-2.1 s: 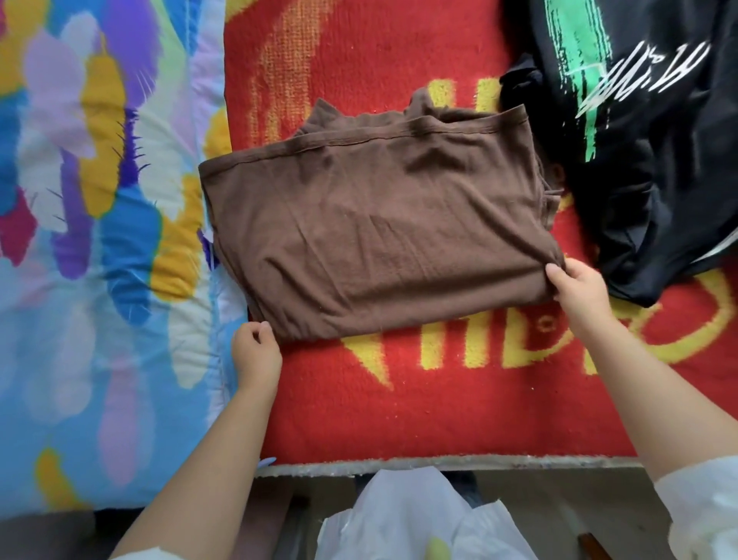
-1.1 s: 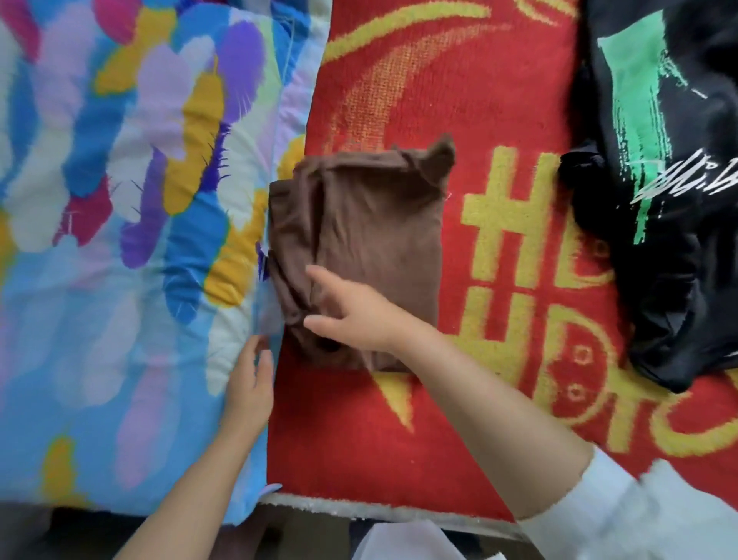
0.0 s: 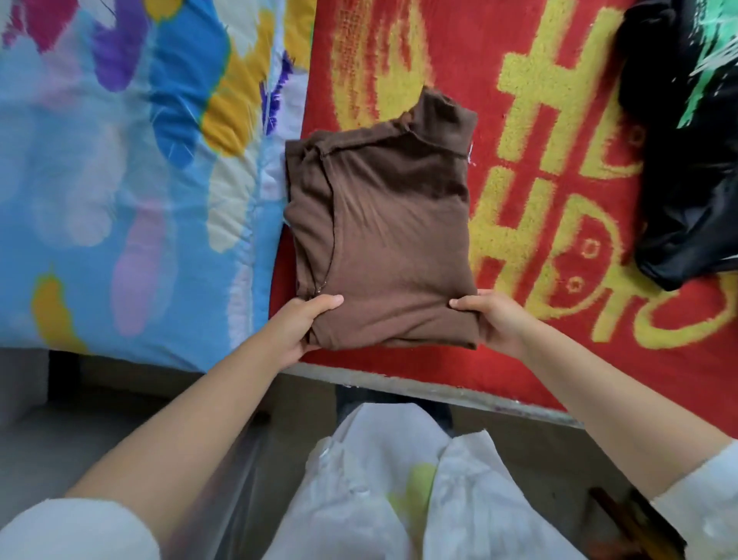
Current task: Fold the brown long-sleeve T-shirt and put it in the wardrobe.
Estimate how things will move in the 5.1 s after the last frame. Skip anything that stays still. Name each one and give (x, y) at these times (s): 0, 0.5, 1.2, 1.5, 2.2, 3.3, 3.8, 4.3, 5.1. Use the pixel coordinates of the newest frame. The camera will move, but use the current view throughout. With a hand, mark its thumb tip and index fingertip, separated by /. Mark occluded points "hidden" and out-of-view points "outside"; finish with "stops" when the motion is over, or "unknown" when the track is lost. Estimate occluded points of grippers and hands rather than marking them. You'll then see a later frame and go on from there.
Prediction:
brown long-sleeve T-shirt: (386, 237) (392, 188) (389, 182) (380, 268) outside outside outside hidden hidden
left hand: (341, 300)/(348, 300) (293, 168)/(340, 186) (344, 210)/(329, 198) (342, 296)/(318, 270) outside outside outside unknown
right hand: (446, 307)/(442, 302) (504, 177)/(472, 189) (426, 171)/(478, 149) (423, 257)/(419, 263) outside unknown

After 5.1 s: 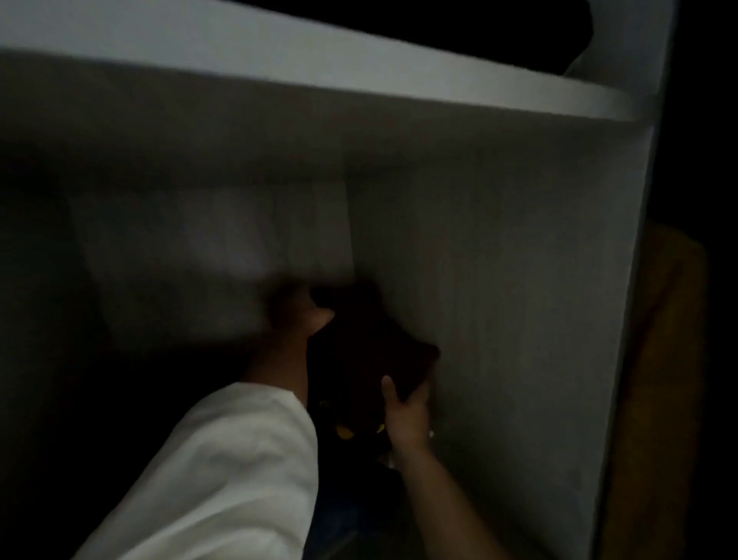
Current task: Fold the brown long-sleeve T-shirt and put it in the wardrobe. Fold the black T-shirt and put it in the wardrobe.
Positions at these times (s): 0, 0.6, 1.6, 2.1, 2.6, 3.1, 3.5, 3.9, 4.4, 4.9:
brown long-sleeve T-shirt: (363, 346) (379, 366) hidden hidden hidden hidden hidden hidden hidden hidden
left hand: (327, 314)/(307, 291) (350, 349)/(343, 337) outside/(426, 547) unknown

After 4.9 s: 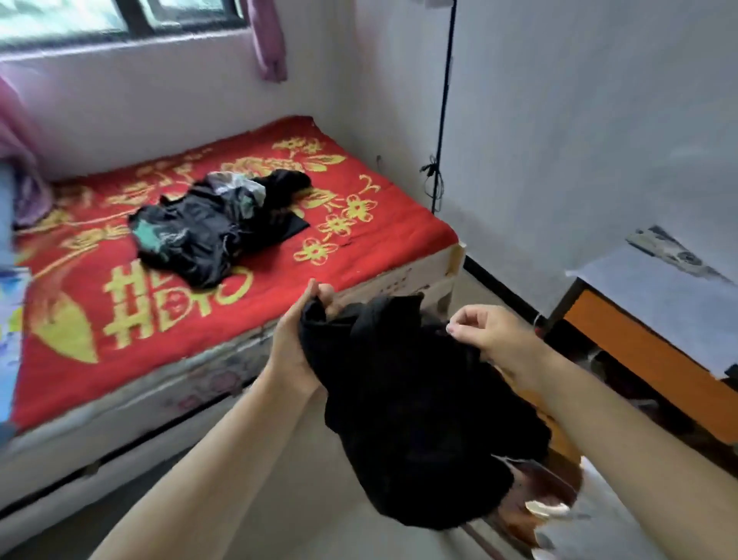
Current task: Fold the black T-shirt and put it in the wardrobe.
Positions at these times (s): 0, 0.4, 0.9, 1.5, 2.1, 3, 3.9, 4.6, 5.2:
black T-shirt with grey square: (421, 410) (134, 295) (90, 324) (84, 298) (109, 333) (120, 351) (34, 373) (40, 380) (57, 309)
left hand: (329, 280)/(336, 300) (29, 291)/outside outside (20, 340)/(14, 347) (61, 312)/(55, 310) (112, 345)/(122, 344) outside outside outside
right hand: (442, 327)/(450, 337) (224, 187)/(226, 200) (171, 269)/(186, 256) (175, 271)/(176, 276) (141, 289)/(150, 281) (161, 332)/(154, 342) outside (81, 312)/(82, 320) (105, 242)/(112, 241)

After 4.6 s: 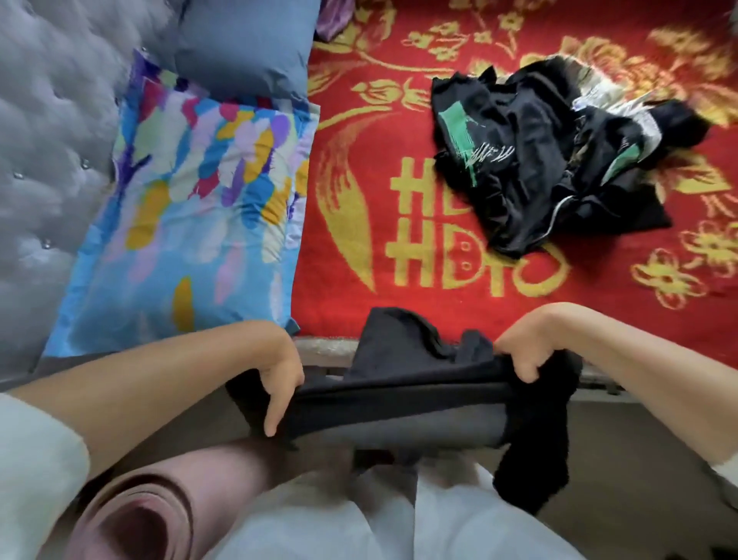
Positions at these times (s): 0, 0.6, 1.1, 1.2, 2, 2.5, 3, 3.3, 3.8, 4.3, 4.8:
black T-shirt with grey square: (409, 393) (412, 245) (409, 229) (408, 228) (399, 237) (404, 239) (407, 250) (414, 239) (409, 241) (405, 242) (406, 247)
left hand: (278, 424)/(287, 398) (297, 176)/(298, 173) (319, 167)/(309, 166) (325, 172)/(313, 176) (326, 192)/(315, 190) (401, 208)/(401, 198) (420, 219)/(416, 199) (421, 217)/(415, 199) (376, 220)/(372, 214) (407, 215)/(405, 219) (407, 205)/(401, 213)
right hand: (530, 375)/(513, 375) (508, 193)/(500, 183) (476, 169)/(474, 167) (477, 166)/(474, 165) (463, 180)/(468, 180) (500, 184)/(502, 186) (492, 240)/(491, 233) (541, 209)/(541, 211) (451, 227)/(446, 233) (464, 194)/(468, 203) (455, 176)/(466, 172)

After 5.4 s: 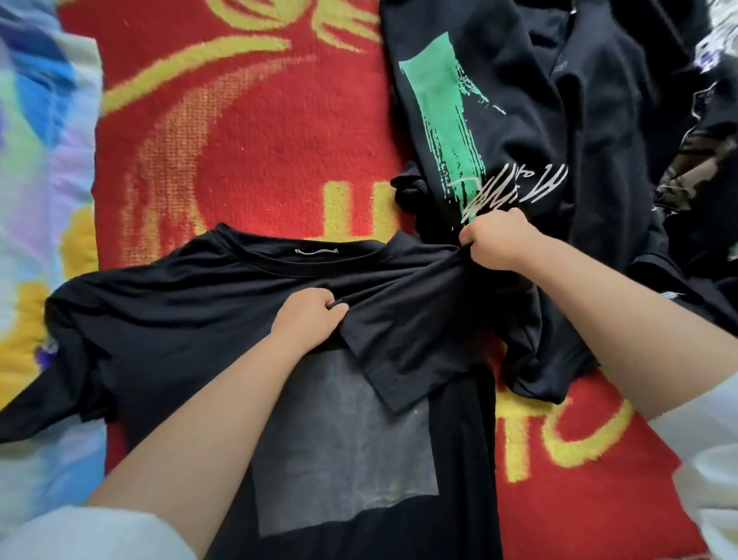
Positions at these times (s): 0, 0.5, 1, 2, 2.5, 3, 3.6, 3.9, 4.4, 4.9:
black T-shirt with grey square: (340, 410) (331, 413) (316, 411) (264, 468) (306, 439) (289, 446) (281, 450) (290, 446) (328, 427) outside
left hand: (341, 300)/(322, 316) (210, 242)/(189, 235) (188, 231)/(164, 208) (251, 391)/(235, 372) (177, 393)/(158, 358) (179, 464)/(181, 440) (135, 444)/(150, 418) (151, 458)/(135, 456) outside outside
right hand: (478, 242)/(464, 251) (413, 244)/(413, 239) (413, 237)/(416, 224) (344, 309)/(338, 304) (277, 391)/(266, 345) (249, 336)/(245, 323) (122, 245)/(118, 222) (307, 359)/(306, 343) outside outside

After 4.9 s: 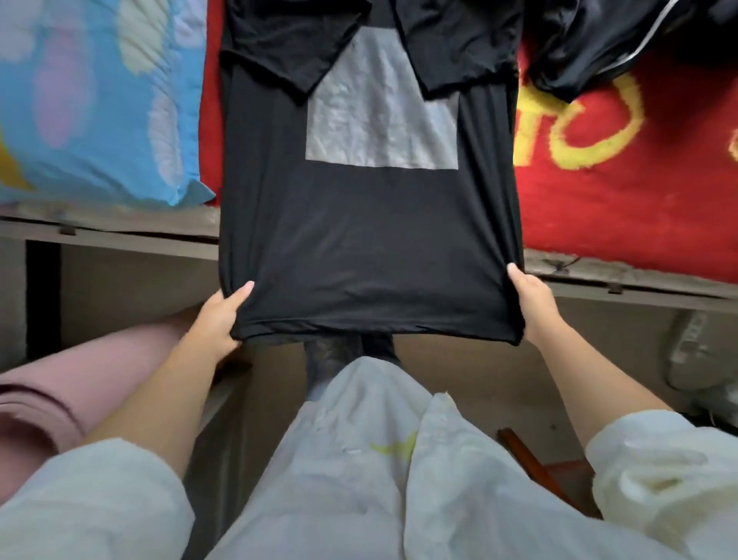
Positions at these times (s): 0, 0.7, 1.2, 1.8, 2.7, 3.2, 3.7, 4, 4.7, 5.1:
black T-shirt with grey square: (375, 139) (389, 104) (379, 52) (383, 75) (283, 12) (284, 68) (294, 75) (294, 73) (291, 61) outside
left hand: (250, 283)/(258, 278) (204, 125)/(199, 130) outside (360, 76)/(345, 38) (211, 100)/(195, 92) (230, 109)/(210, 113) outside outside (255, 144)/(251, 155) (194, 4)/(208, 3)
right hand: (506, 271)/(498, 279) (589, 125)/(598, 113) (573, 5)/outside (487, 109)/(511, 113) outside (347, 86)/(351, 78) (348, 48)/(365, 46) (356, 66)/(362, 67) (350, 140)/(345, 137) outside

